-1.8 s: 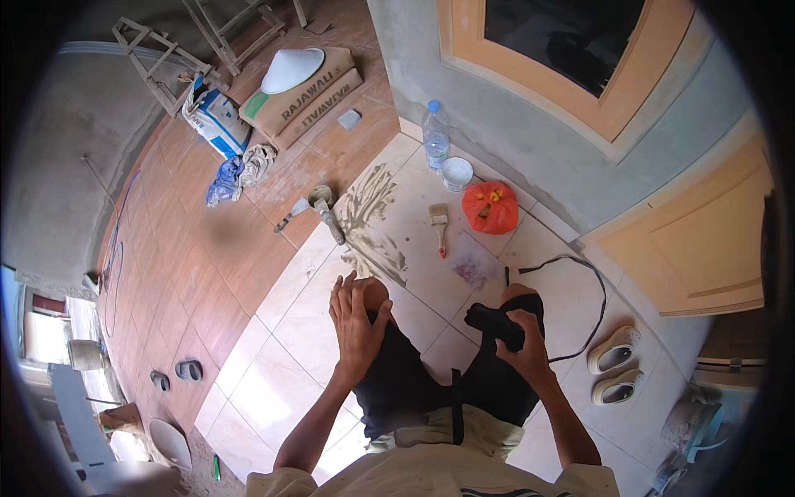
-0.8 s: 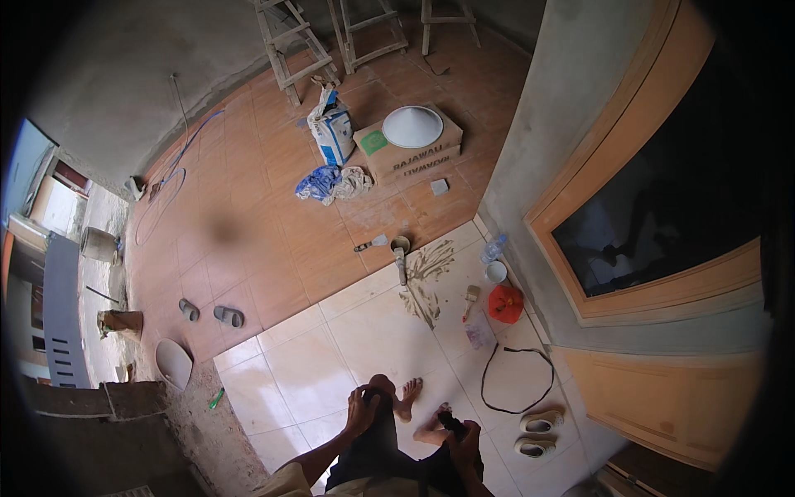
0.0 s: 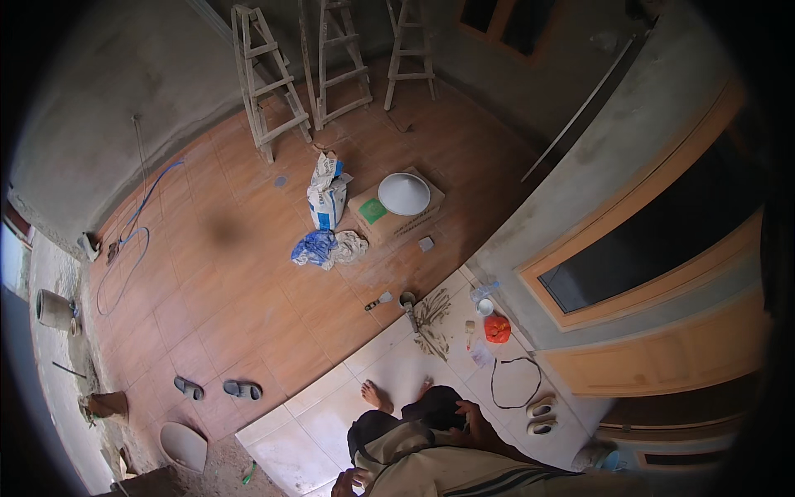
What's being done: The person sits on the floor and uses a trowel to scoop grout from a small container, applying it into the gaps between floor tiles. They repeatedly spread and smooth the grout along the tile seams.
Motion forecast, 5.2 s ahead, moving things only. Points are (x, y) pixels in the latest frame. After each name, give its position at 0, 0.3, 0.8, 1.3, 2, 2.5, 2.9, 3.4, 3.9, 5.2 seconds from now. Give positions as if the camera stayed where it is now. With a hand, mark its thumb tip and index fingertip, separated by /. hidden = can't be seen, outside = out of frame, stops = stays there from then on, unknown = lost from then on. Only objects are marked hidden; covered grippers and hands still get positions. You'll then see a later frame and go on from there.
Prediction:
small black handheld device: (450, 420) (420, 404) (410, 331) (350, 215) (360, 182) (376, 204) (373, 199) (378, 204) (378, 204) hidden
left hand: (363, 470)/(362, 469) (376, 416)/(376, 413) (349, 401)/(352, 399) (328, 260)/(327, 251) (318, 222)/(316, 215) (290, 315)/(283, 323) (288, 303)/(285, 310) (297, 202)/(298, 208) (361, 130)/(398, 156) (364, 307)/(361, 309)
right hand: (447, 434)/(458, 402) (416, 417)/(426, 384) (408, 357)/(416, 328) (350, 261)/(360, 241) (361, 221)/(374, 219) (379, 226)/(381, 232) (379, 220)/(375, 225) (375, 304)/(382, 304) (330, 404)/(339, 407) (401, 326)/(409, 317)

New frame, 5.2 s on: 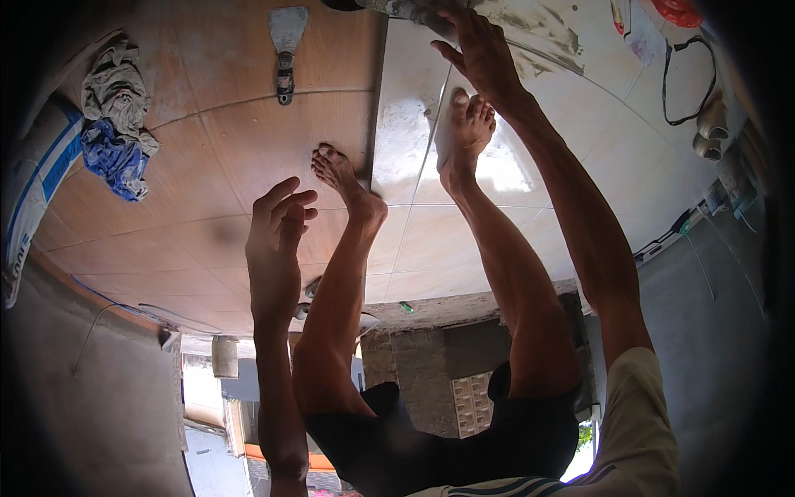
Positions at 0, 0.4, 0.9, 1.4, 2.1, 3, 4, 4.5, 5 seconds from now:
narrow grout-covered trowel: (416, 10) (475, 23) (530, 11) outside outside (582, 29) (583, 42) (574, 42) (574, 45)
small round grout container: (344, 4) (344, 4) (344, 4) (344, 4) outside outside outside stops
left hand: (296, 204)/(297, 180) (295, 114)/(294, 101) (256, 43)/(257, 31) (272, 37)/(271, 18) outside outside outside outside outside
right hand: (437, 40)/(441, 7) (511, 57)/(513, 28) (558, 57)/(553, 20) (577, 19)/outside (580, 33)/(575, 8) (602, 62)/(604, 40) (592, 65)/(596, 43) (578, 63)/(582, 41) (574, 63)/(579, 43)

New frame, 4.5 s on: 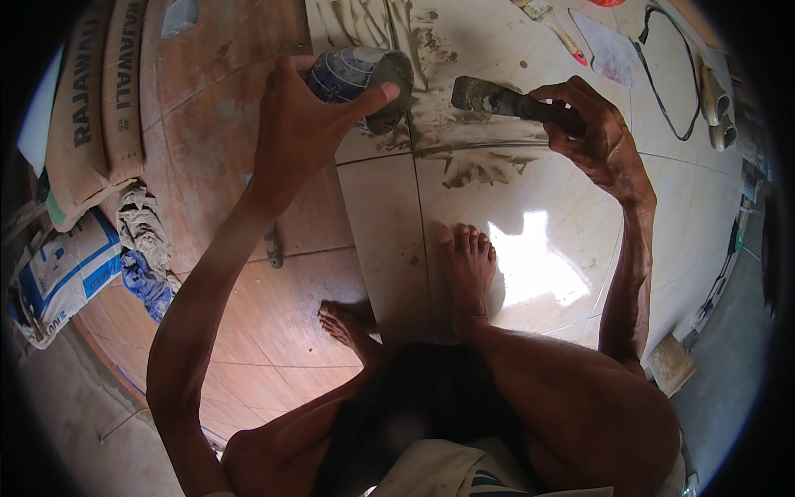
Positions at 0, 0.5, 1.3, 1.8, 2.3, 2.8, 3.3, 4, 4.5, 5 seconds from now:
narrow grout-covered trowel: (515, 106) (516, 109) (512, 107) (464, 76) (412, 105) (423, 120) (402, 82) (493, 103) (463, 113) (473, 72)
small round grout container: (363, 87) (369, 88) (385, 84) (285, 102) (248, 122) (247, 126) (238, 136) stops
left hand: (391, 94)/(314, 69) (400, 98)/(318, 65) (403, 92)/(336, 61) (244, 103)/(247, 106) (229, 120)/(239, 125) (233, 123)/(245, 127) (230, 134)/(238, 137) (222, 162)/(225, 155) (229, 171)/(237, 162) (235, 195)/(241, 182)
right hand: (547, 131)/(537, 100) (543, 134)/(535, 104) (537, 131)/(534, 99) (494, 100)/(482, 71) (448, 118)/(428, 99) (450, 133)/(430, 118) (439, 103)/(424, 84) (530, 133)/(502, 103) (514, 137)/(488, 106) (523, 93)/(492, 66)

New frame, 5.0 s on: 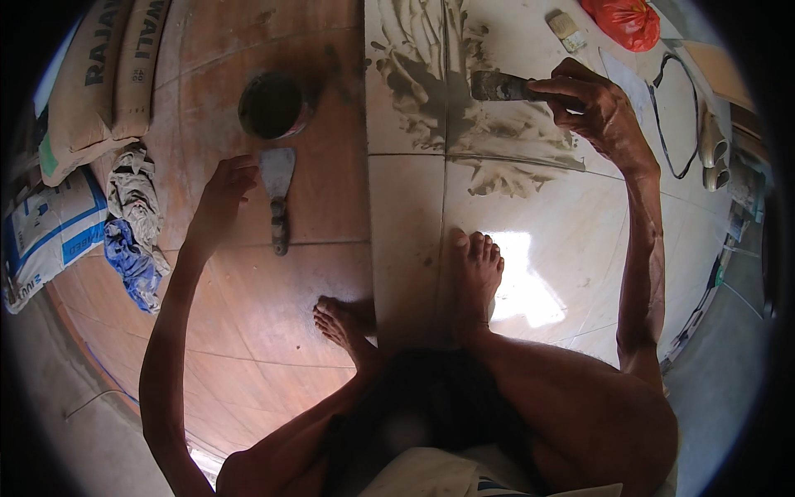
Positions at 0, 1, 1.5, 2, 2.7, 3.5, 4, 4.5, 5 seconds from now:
narrow grout-covered trowel: (515, 88) (477, 123) (526, 124) (500, 126) (496, 103) (492, 122) (459, 87) (441, 81) (487, 99)
left hand: (246, 171)/(252, 159) (252, 200)/(252, 184) (255, 206)/(252, 191) (252, 205)/(251, 190) (257, 207)/(257, 192) (254, 215)/(251, 198) (256, 208)/(254, 191) (256, 211)/(255, 192) (256, 215)/(253, 197)
right hand: (556, 115)/(535, 87) (498, 144)/(487, 127) (557, 157)/(542, 127) (542, 155)/(519, 121) (536, 133)/(511, 100) (523, 153)/(503, 129) (503, 122)/(485, 98) (478, 105)/(464, 84) (514, 112)/(502, 89)

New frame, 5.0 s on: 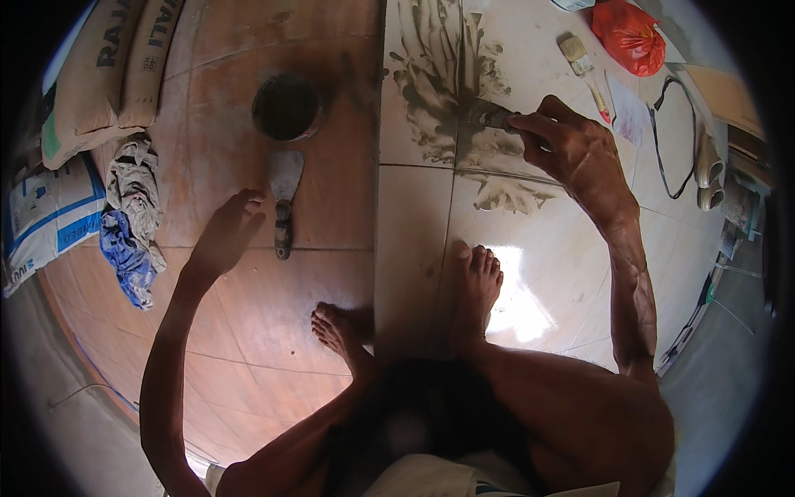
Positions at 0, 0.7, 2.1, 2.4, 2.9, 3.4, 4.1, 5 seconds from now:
narrow grout-covered trowel: (499, 118) (505, 88) (488, 165) (489, 169) (511, 182) (540, 175) (546, 179) (567, 174)
right hand: (525, 132)/(515, 109) (527, 119)/(526, 109) (504, 194)/(503, 172) (508, 199)/(506, 174) (534, 215)/(524, 192) (566, 203)/(551, 177) (582, 194)/(567, 174) (587, 192)/(580, 172)

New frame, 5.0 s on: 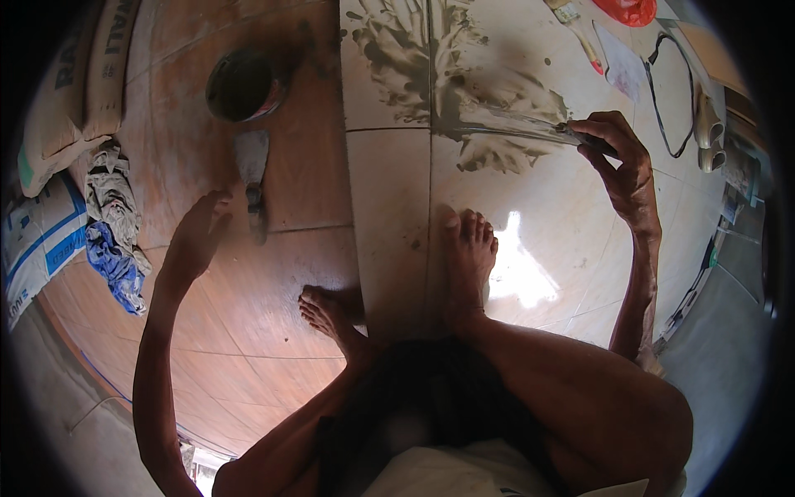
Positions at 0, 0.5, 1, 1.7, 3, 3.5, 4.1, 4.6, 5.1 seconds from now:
narrow grout-covered trowel: (559, 129) (528, 133) (541, 137) (538, 126) (546, 98) (551, 104) (496, 58) (502, 75) (493, 76)
small round grout container: (245, 86) (245, 86) (245, 86) (248, 82) (383, 66) (416, 44) (444, 62) (439, 54) (437, 56)
left hand: (227, 218)/(226, 195) (230, 216)/(228, 195) (228, 215)/(225, 194) (223, 109)/(227, 105) (357, 83)/(323, 57) (409, 71)/(353, 26) (434, 72)/(387, 48) (433, 69)/(386, 42) (434, 73)/(380, 37)
right hand: (583, 149)/(574, 127) (560, 149)/(546, 128) (569, 153)/(557, 131) (561, 142)/(551, 116) (568, 123)/(565, 96) (570, 128)/(568, 104) (534, 106)/(520, 68) (519, 103)/(515, 71) (519, 109)/(515, 72)

